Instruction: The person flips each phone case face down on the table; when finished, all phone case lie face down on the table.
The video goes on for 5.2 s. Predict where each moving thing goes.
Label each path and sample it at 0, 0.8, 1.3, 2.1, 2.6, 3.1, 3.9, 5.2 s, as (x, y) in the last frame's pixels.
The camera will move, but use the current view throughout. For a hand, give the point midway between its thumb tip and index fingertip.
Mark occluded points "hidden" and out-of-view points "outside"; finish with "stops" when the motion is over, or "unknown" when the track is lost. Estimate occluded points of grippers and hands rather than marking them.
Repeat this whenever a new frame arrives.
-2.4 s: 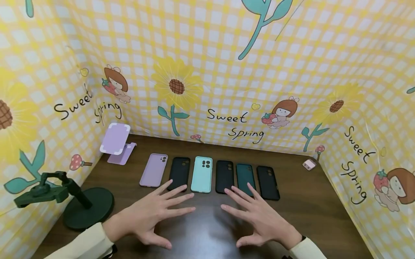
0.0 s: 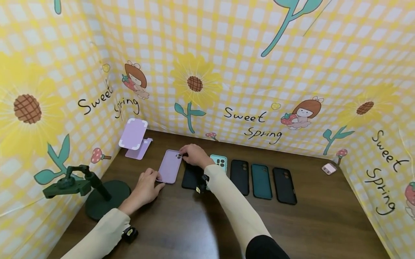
lilac phone case: (170, 166) (171, 163) (173, 153) (172, 159) (171, 159) (170, 167) stops
left hand: (157, 182) (158, 179) (162, 172) (162, 166) (158, 167) (158, 174) (155, 177) (179, 186)
right hand: (175, 155) (175, 149) (171, 145) (172, 145) (174, 146) (173, 152) (171, 154) (196, 158)

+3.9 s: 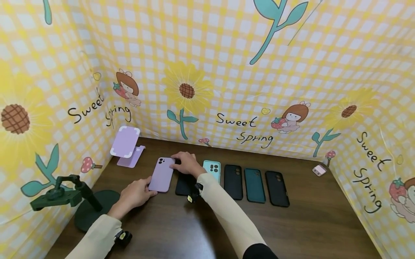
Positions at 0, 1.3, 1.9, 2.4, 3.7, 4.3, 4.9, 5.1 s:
black phone case: (186, 178) (186, 177) (187, 171) (189, 169) (190, 171) (185, 170) (183, 174) (183, 175)
left hand: (148, 184) (173, 193) (172, 188) (174, 187) (184, 180) (176, 177) (174, 180) (173, 182)
right hand: (164, 160) (189, 164) (190, 158) (188, 155) (185, 156) (185, 155) (184, 160) (184, 162)

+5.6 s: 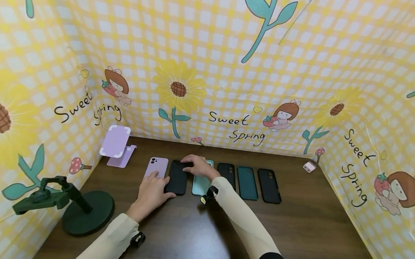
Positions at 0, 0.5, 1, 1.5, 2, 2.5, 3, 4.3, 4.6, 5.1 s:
left hand: (166, 185) (167, 184) (191, 191) (190, 195) (190, 191) (192, 187) (191, 188) (201, 187) (201, 184) (194, 177)
right hand: (176, 165) (179, 161) (204, 163) (204, 165) (204, 159) (206, 156) (204, 155) (197, 163) (198, 162) (202, 158)

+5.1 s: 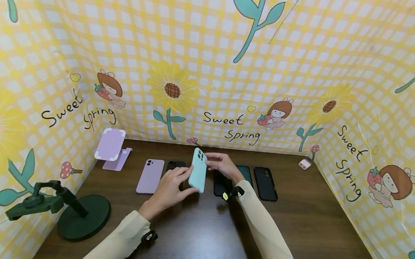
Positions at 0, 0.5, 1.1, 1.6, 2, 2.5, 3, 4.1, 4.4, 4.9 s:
mint green phone case: (198, 170) (199, 174) (198, 178) stops
black phone case: (222, 179) (222, 179) (222, 179) (222, 179) (222, 179) (222, 179) (223, 182) (225, 171) stops
left hand: (190, 177) (188, 182) (187, 187) (186, 191) (195, 189) (213, 195) (212, 197) (211, 188) (212, 188) (218, 178)
right hand: (198, 158) (198, 160) (195, 167) (194, 170) (210, 162) (222, 168) (222, 169) (218, 160) stops

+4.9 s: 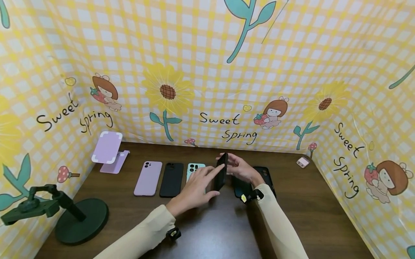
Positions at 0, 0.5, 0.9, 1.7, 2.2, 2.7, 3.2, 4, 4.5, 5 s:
black phone case: (221, 172) (220, 173) (218, 172) (217, 176) (218, 181) stops
dark teal phone case: (243, 183) (243, 183) (243, 183) (243, 183) (243, 183) (243, 183) (243, 183) (241, 182) (243, 173) (245, 168)
left hand: (215, 178) (215, 179) (211, 178) (209, 182) (211, 188) (211, 190) (228, 191) (232, 195) (232, 187) (233, 185)
right hand: (215, 161) (213, 161) (214, 161) (215, 163) (213, 168) (213, 169) (240, 166) (240, 172) (240, 159) (236, 156)

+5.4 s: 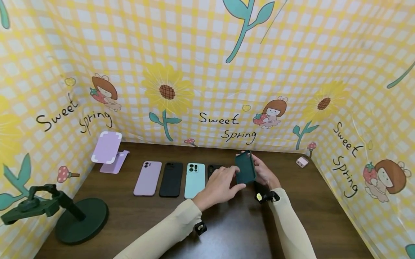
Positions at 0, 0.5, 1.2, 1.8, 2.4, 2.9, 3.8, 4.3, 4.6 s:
dark teal phone case: (245, 168) (243, 169) (238, 171) (238, 178) stops
left hand: (236, 177) (241, 176) (231, 177) (229, 183) (229, 191) (230, 191) (255, 201) (253, 201) (253, 199)
right hand: (235, 158) (234, 160) (234, 159) (233, 164) (232, 168) (233, 169) (258, 171) (259, 174) (259, 175)

